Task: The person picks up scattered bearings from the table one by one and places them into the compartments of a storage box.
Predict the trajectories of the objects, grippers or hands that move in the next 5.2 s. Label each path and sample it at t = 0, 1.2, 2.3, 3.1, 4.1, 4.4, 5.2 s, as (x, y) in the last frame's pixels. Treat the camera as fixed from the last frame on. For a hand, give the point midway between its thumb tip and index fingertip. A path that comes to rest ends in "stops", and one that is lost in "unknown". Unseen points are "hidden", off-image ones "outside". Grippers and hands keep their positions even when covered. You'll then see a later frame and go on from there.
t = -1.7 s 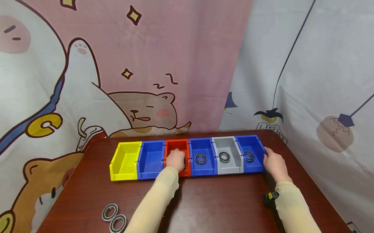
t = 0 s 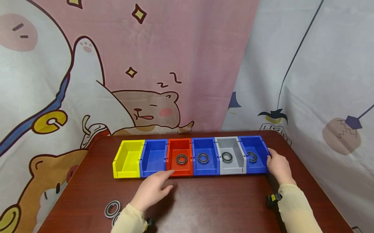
metal ring bearing: (112, 209) (112, 209) (113, 209) (120, 185) (152, 155) (155, 154) (160, 158)
left hand: (175, 180) (119, 208) (120, 214) (125, 184) (158, 155) (159, 153) (162, 160)

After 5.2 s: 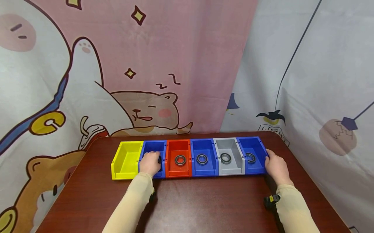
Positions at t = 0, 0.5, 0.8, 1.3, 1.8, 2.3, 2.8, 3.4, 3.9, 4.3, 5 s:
metal ring bearing: (119, 223) (119, 223) (119, 223) (119, 223) (119, 223) (119, 223) (119, 223) (119, 223) (120, 222) (121, 221) (123, 205)
left hand: (161, 161) (161, 163) (162, 160) (161, 158) (156, 167) (144, 189) (133, 209) (130, 221) (128, 226) (129, 225) (129, 207)

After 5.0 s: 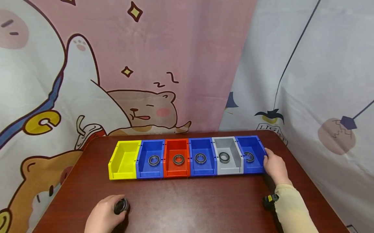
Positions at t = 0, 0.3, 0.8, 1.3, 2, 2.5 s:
metal ring bearing: (121, 206) (122, 191) (118, 166) (125, 156) (131, 159) hidden
left hand: (127, 207) (126, 192) (122, 166) (128, 156) (131, 161) unknown

